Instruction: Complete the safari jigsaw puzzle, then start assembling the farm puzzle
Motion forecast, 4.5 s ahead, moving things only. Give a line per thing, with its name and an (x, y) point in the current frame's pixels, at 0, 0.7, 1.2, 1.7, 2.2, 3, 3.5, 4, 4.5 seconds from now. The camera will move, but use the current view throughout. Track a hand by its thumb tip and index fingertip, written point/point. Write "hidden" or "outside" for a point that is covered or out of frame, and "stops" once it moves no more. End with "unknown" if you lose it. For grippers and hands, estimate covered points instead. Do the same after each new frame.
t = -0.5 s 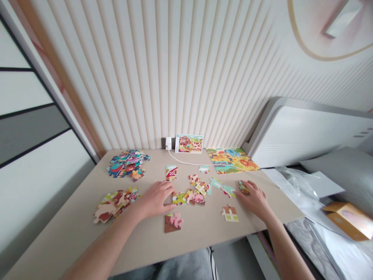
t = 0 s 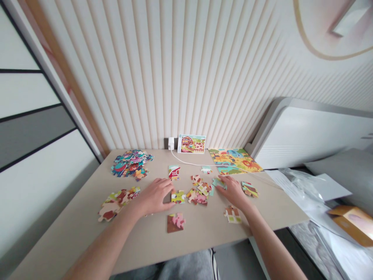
yellow-green puzzle piece: (178, 197) (178, 197) (178, 197) (178, 197) (178, 197) (185, 199) (184, 201) (187, 203) (187, 203)
red and orange barn roof piece: hidden hidden (208, 191) (208, 191) (208, 191) (208, 191) (208, 190) (202, 186) (186, 173)
pink pig and grass puzzle piece: (199, 199) (199, 199) (199, 199) (197, 200) (223, 197) (240, 194) (250, 192) stops
pale blue puzzle piece: (219, 184) (207, 189) (242, 184) (239, 183) stops
left hand: (173, 203)/(174, 195) (174, 205)/(174, 195) (173, 200)/(172, 192) (173, 201)/(173, 194) (174, 202)/(174, 194) (180, 209)/(178, 198) (178, 197)/(177, 193) (178, 199)/(180, 198) (171, 187)/(176, 182)
right hand: (219, 186)/(218, 176) (208, 194)/(204, 183) (240, 186)/(241, 179) (195, 204)/(191, 193) (221, 197)/(217, 184) (241, 192)/(239, 184) (206, 193)/(206, 188) (206, 190)/(201, 175) (191, 174)/(186, 168)

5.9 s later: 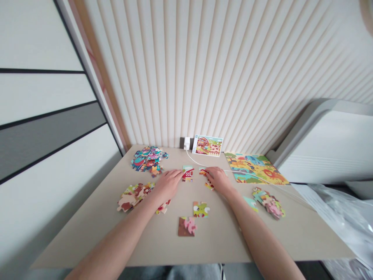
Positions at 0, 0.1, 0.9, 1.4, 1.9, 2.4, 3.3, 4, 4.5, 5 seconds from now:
yellow-green puzzle piece: (201, 209) (201, 209) (206, 220) (227, 199) (231, 200) (226, 182) stops
brown and pink pig corner piece: (187, 226) (187, 226) (187, 226) (187, 226) (187, 226) (189, 233) (192, 220) stops
sky piece with red roof edge: (251, 203) (251, 203) (251, 203) (251, 203) (251, 203) (251, 203) (251, 203) (251, 203) (245, 203) (201, 176)
left hand: (175, 181)/(186, 174) (175, 181)/(186, 174) (176, 181)/(186, 174) (176, 181)/(185, 174) (176, 180)/(185, 176) (189, 261)/(197, 226) (198, 240)/(198, 217) (193, 214)/(191, 203) (188, 194)/(187, 194) (184, 184)/(187, 181)
right hand: (206, 173)/(204, 173) (207, 173)/(204, 172) (205, 225)/(195, 206) (230, 192)/(234, 199) (232, 206)/(227, 196) (230, 187)/(226, 179) (224, 183)/(224, 177) (255, 190)/(251, 189) (245, 208)/(243, 195) (202, 181)/(198, 169)

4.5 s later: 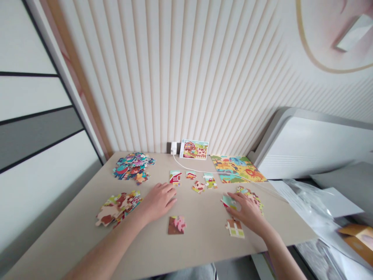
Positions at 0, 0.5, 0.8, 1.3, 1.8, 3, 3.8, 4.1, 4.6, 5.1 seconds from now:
red and orange barn roof piece: (191, 176) hidden hidden hidden hidden (190, 176) (184, 178) stops
sky piece with red roof edge: (228, 201) (187, 180) (183, 177) (183, 179) (187, 181) (187, 194) stops
left hand: (175, 199)/(175, 199) (171, 190)/(175, 186) (169, 189)/(171, 187) (168, 189)/(173, 186) (168, 189)/(173, 186) (168, 189)/(173, 186) (169, 189)/(175, 182) stops
right hand: (230, 207)/(228, 195) (189, 185)/(185, 173) (184, 181)/(182, 173) (184, 184)/(182, 175) (187, 186)/(185, 176) (192, 179)/(188, 178) (184, 182)/(183, 172) (183, 180)/(181, 173) (182, 179)/(181, 174) (189, 202)/(184, 188)

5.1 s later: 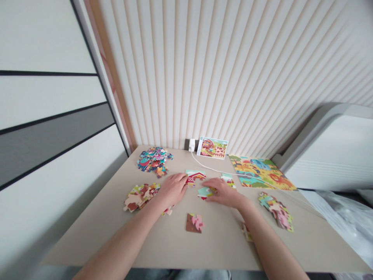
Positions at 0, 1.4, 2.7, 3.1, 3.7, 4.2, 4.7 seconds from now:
sky piece with red roof edge: (204, 193) (209, 176) stops
right hand: (206, 201)/(201, 186) (211, 181)/(209, 170) (210, 181)/(207, 168) (208, 179)/(208, 169) (208, 177)/(203, 172) (215, 176)/(208, 172) (237, 171)/(231, 169)

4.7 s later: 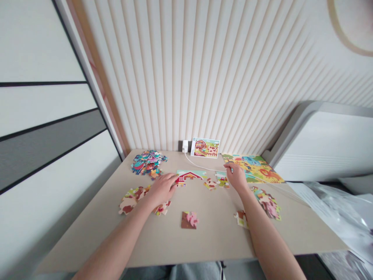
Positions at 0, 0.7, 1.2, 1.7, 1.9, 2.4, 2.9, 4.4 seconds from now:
pink pig and grass puzzle piece: (270, 210) (270, 210) (270, 210) (270, 210) (270, 210) (275, 211) (202, 228) (201, 224)
left hand: (175, 184)/(180, 178) (174, 184)/(180, 177) (174, 182)/(179, 172) (186, 223)/(195, 219) (182, 233)/(195, 223) (179, 230)/(184, 213) stops
right hand: (229, 168)/(223, 167) (220, 176)/(217, 177) (227, 175)/(223, 170) (247, 229)/(240, 216) (247, 228)/(238, 217) (271, 213)/(278, 205) (209, 235)/(201, 211) (261, 204)/(264, 194)

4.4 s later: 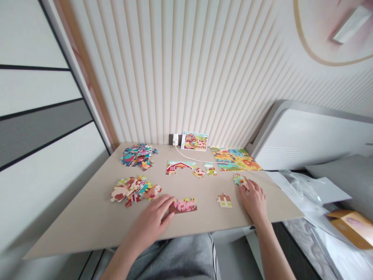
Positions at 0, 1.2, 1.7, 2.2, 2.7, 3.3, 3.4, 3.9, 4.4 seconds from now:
spotted cow puzzle piece: (199, 173) (199, 173) (198, 184) (195, 186) (204, 192) (204, 204) (204, 204) (205, 203) (208, 191)
left hand: (170, 213)/(176, 199) (170, 213)/(176, 199) (170, 212)/(177, 199) (170, 212)/(176, 200) (171, 213)/(176, 200) (170, 212)/(177, 200) (170, 213)/(176, 200) (204, 223)/(207, 214) (213, 210)/(212, 197)
right hand: (242, 187)/(245, 180) (217, 186)/(214, 178) (201, 190)/(198, 186) (202, 193)/(196, 184) (210, 197)/(204, 194) (225, 198)/(221, 193) (227, 200)/(224, 194) (224, 205)/(221, 198) (227, 203)/(223, 196)

